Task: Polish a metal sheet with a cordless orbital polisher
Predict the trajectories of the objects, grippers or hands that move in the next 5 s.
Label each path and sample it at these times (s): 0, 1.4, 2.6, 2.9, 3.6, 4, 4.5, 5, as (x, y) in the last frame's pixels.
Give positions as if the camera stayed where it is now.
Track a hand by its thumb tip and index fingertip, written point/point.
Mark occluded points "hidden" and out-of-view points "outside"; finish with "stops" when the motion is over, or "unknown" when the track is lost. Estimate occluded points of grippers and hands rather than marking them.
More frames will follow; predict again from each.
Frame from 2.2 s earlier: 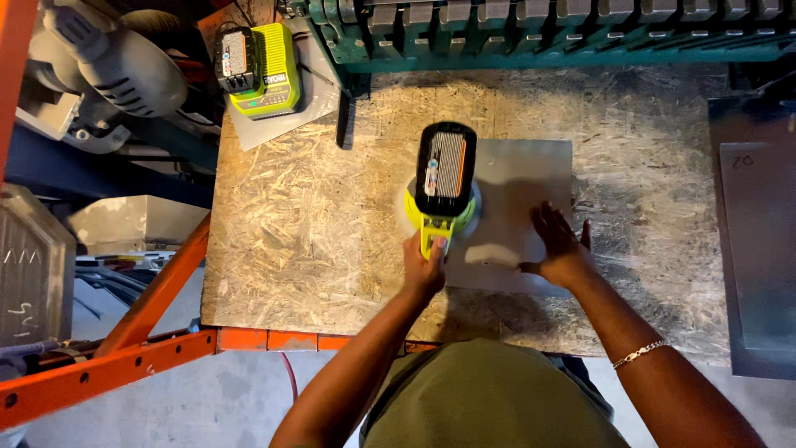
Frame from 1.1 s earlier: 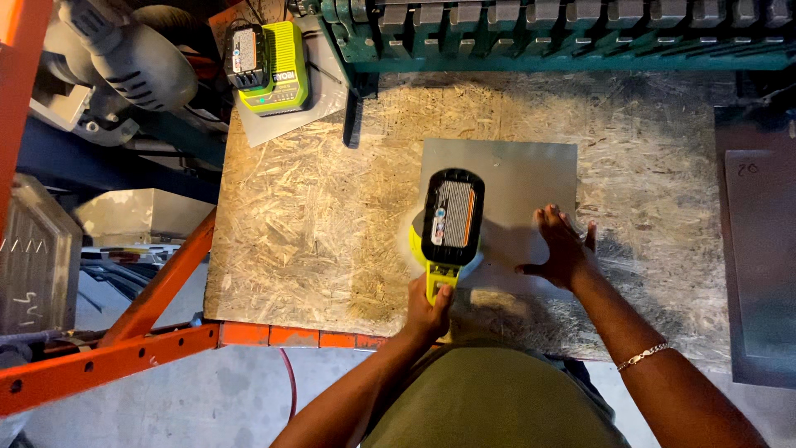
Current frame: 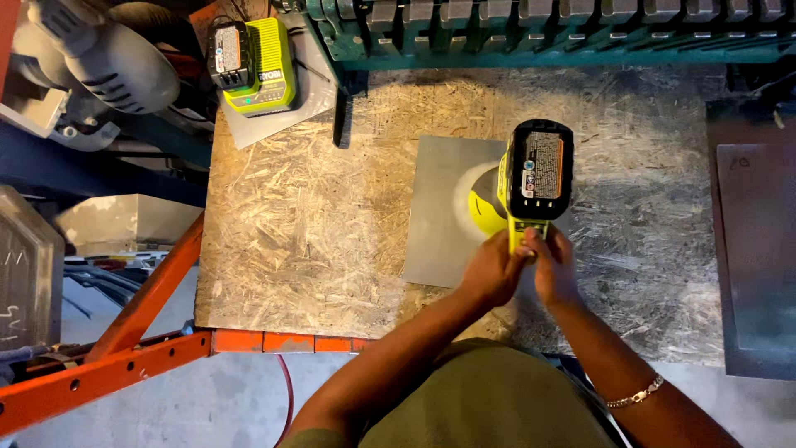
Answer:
lime green cordless orbital polisher: (522, 189) (560, 170) (549, 149) (550, 153) (560, 160) (552, 172) (544, 165) (544, 161)
left hand: (529, 246)/(524, 249) (450, 262)/(441, 229) stops
right hand: (527, 232)/(525, 227) (547, 208)/(562, 227) (537, 187)/(546, 211) (546, 191)/(557, 209) (547, 197)/(559, 218) (542, 210)/(565, 215) (537, 203)/(551, 211) (534, 199)/(541, 226)

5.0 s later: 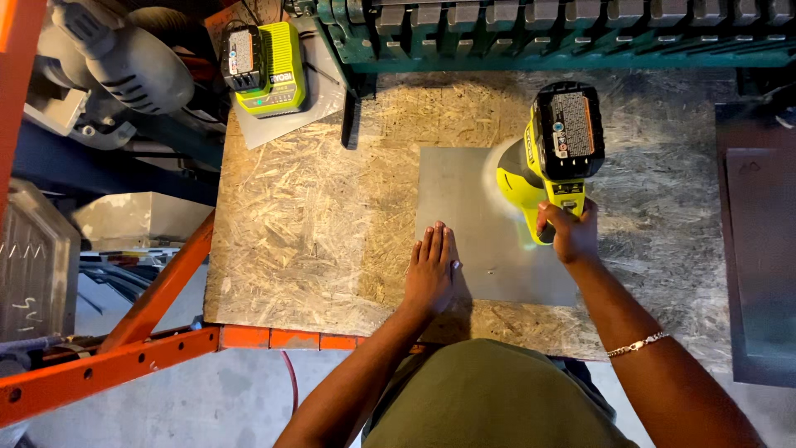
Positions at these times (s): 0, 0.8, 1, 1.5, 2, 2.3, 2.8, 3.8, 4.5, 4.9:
lime green cordless orbital polisher: (549, 163) (568, 157) (563, 170) (558, 203) (572, 236) (580, 243) (585, 180) (546, 194) (560, 201) (565, 230)
square gray metal sheet: (495, 225) (495, 225) (496, 224) (496, 224) (496, 223) (496, 222) (499, 216) (502, 204) stops
left hand: (456, 265)/(448, 230) (456, 265)/(448, 231) (455, 264)/(447, 230) (456, 264)/(448, 231) (456, 265)/(447, 230) (454, 264)/(448, 230) (460, 256)/(452, 221) (446, 238)/(448, 208) (445, 247)/(451, 212) (444, 248)/(451, 212)
right hand: (538, 201)/(545, 227) (553, 192)/(559, 221) (548, 209)/(559, 234) (550, 249)/(560, 253) (560, 284)/(561, 293) (562, 294)/(580, 291) (567, 218)/(566, 241) (538, 238)/(545, 240) (553, 247)/(564, 245) (545, 281)/(574, 274)

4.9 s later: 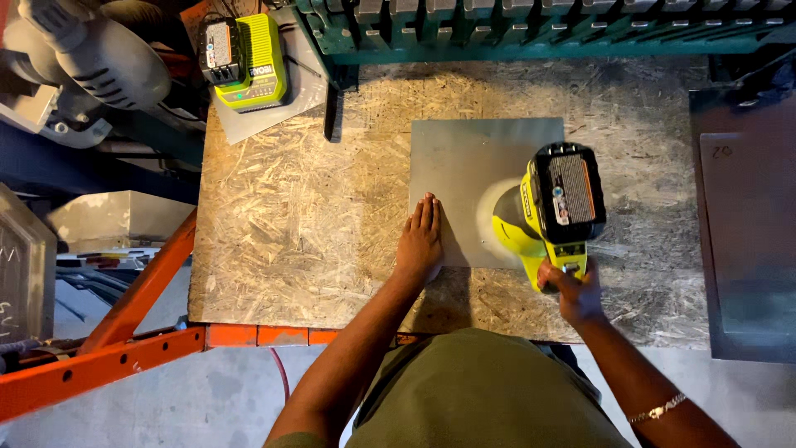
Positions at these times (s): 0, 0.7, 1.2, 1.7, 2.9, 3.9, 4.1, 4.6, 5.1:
lime green cordless orbital polisher: (549, 215) (548, 237) (540, 204) (530, 172) (569, 141) (553, 225) (544, 207) (522, 197) (508, 193)
left hand: (431, 237)/(436, 201) (430, 239)/(435, 202) (430, 240)/(435, 202) (430, 240)/(436, 201) (430, 241)/(435, 204) (426, 242)/(434, 204) (425, 241)/(434, 204) (426, 242)/(434, 203) (432, 236)/(418, 203)
right hand: (530, 266)/(558, 258) (544, 287)/(548, 295) (538, 249)/(556, 246) (525, 211)/(534, 228) (555, 175)/(562, 193) (545, 275)/(557, 278) (539, 257)/(544, 264) (524, 246)/(544, 239) (504, 240)/(520, 236)

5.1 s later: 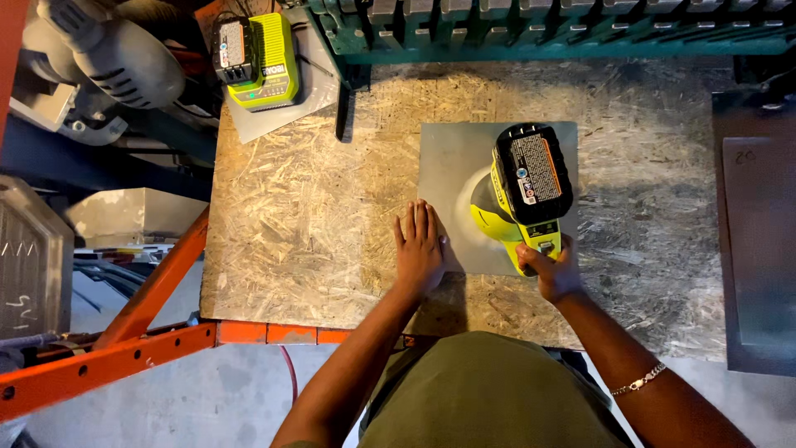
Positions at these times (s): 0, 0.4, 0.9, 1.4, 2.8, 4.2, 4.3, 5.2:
lime green cordless orbital polisher: (521, 198) (512, 195) (511, 196) (536, 198) (512, 194) (577, 191) (584, 194) (508, 196)
left hand: (442, 239)/(429, 206) (423, 236)/(429, 205) (424, 239)/(427, 205) (423, 239)/(429, 206) (426, 239)/(415, 205) (421, 242)/(430, 208) (420, 242)/(433, 208) (425, 234)/(420, 204)
right hand: (515, 245)/(532, 241) (506, 242)/(518, 246) (506, 242)/(522, 240) (543, 241)/(561, 239) (515, 241)/(538, 234) (562, 232)/(564, 254) (571, 233)/(574, 249) (511, 247)/(535, 237)

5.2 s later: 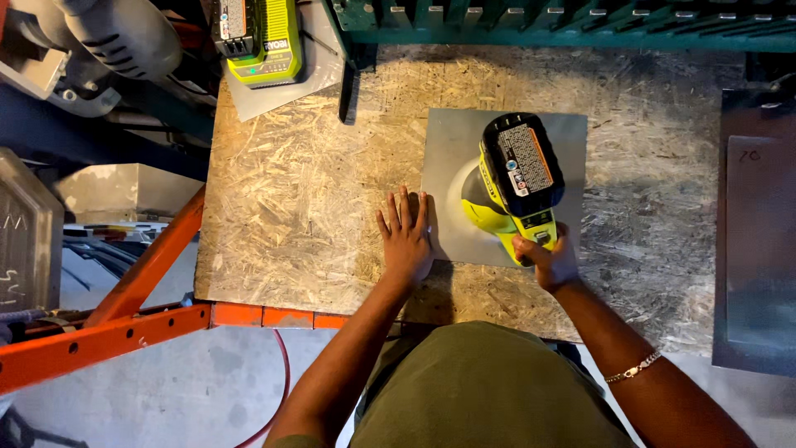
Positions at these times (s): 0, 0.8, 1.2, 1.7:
lime green cordless orbital polisher: (512, 187) (527, 178) (572, 182) (605, 217)
right hand: (513, 239)/(538, 230) (522, 224)/(530, 228) (588, 222)/(592, 225) (589, 266)/(583, 285)

